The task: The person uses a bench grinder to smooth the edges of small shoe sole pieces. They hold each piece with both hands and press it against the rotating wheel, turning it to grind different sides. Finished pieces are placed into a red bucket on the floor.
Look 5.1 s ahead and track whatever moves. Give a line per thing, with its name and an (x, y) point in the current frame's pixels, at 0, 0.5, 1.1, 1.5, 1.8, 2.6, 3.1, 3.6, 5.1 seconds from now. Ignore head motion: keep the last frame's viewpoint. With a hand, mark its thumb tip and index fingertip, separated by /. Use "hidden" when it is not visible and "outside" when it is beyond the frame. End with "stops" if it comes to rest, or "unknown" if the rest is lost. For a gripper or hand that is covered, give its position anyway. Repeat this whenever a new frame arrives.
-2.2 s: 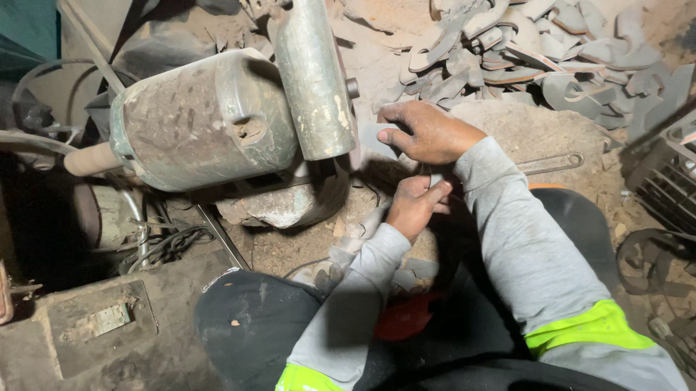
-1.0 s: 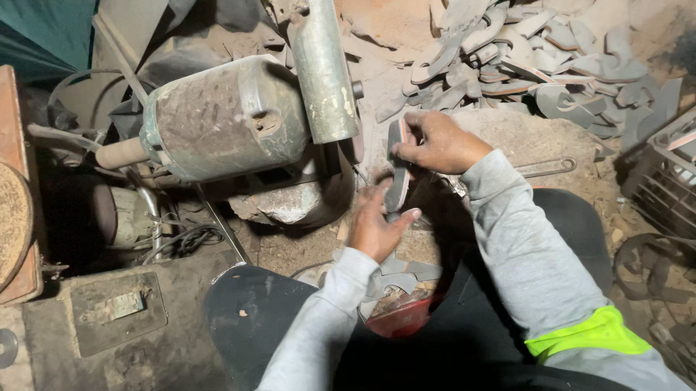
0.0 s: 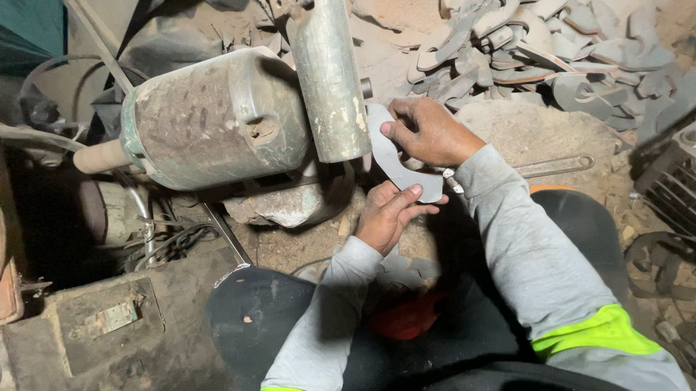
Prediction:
curved gray sole piece: (393, 165) (393, 154) (393, 185) (396, 182) (391, 168) (394, 183) (405, 194) (427, 179) (405, 171)
left hand: (415, 188)/(430, 184) (411, 172)/(426, 168) (396, 221)/(394, 209) (423, 208)/(433, 199) (418, 190)/(431, 186) (410, 216)/(409, 204) (395, 214)/(394, 206) (380, 189)/(382, 181) (379, 180)/(418, 189)
right hand: (385, 129)/(394, 128) (381, 112)/(394, 111) (405, 177)/(402, 164) (391, 150)/(400, 153) (384, 132)/(389, 135) (402, 176)/(406, 170) (420, 163)/(421, 169) (417, 160)/(418, 159) (406, 141)/(418, 146)

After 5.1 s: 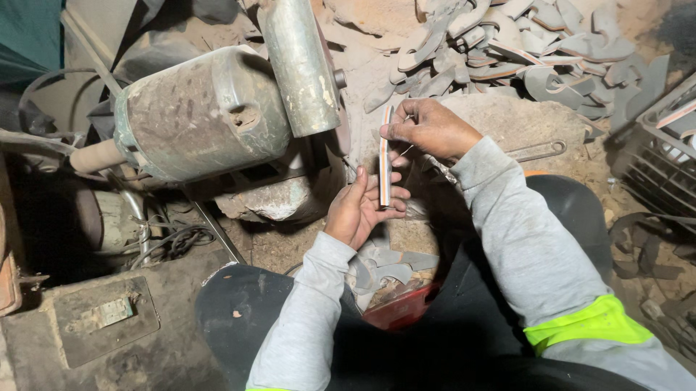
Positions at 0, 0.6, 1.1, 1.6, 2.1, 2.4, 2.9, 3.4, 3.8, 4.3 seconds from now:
curved gray sole piece: (385, 159) (357, 126) (355, 128) (355, 134) (358, 158) (377, 166) (359, 150) (358, 150) (374, 170) (369, 166)
left hand: (361, 168)/(399, 176) (374, 170)/(370, 155) (367, 163)/(366, 151) (367, 167)/(368, 154) (381, 203)/(376, 183) (371, 200)/(357, 173) (380, 195)/(371, 170) (379, 196)/(375, 174) (375, 204)/(363, 175) (377, 201)/(363, 175)
right hand: (384, 130)/(395, 135) (367, 138)/(367, 120) (357, 133)/(359, 113) (357, 135)/(359, 118) (368, 173)/(369, 162) (393, 182)/(374, 163) (364, 166)/(364, 146) (363, 165)/(366, 146) (384, 189)/(368, 166) (381, 180)/(370, 157)

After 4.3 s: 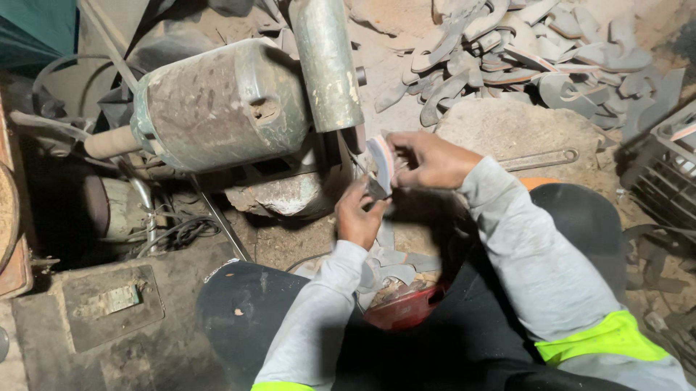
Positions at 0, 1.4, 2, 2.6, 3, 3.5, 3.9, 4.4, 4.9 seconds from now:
curved gray sole piece: (381, 165) (396, 145) (373, 129) (384, 140) (373, 129) (382, 148) (377, 132) (377, 163) (377, 140)
left hand: (386, 200)/(373, 174) (403, 188)/(392, 165) (386, 173)/(382, 150) (388, 183)/(378, 158) (382, 172)/(383, 156) (386, 188)/(378, 162) (383, 176)/(377, 151) (392, 204)/(385, 179) (388, 183)/(385, 158)
right hand: (393, 180)/(384, 156) (412, 131)/(427, 123) (378, 140)/(381, 126) (383, 153)/(385, 131) (375, 137)/(379, 119) (380, 160)/(384, 140) (375, 139)/(379, 120) (382, 171)/(382, 158) (381, 143)/(385, 129)

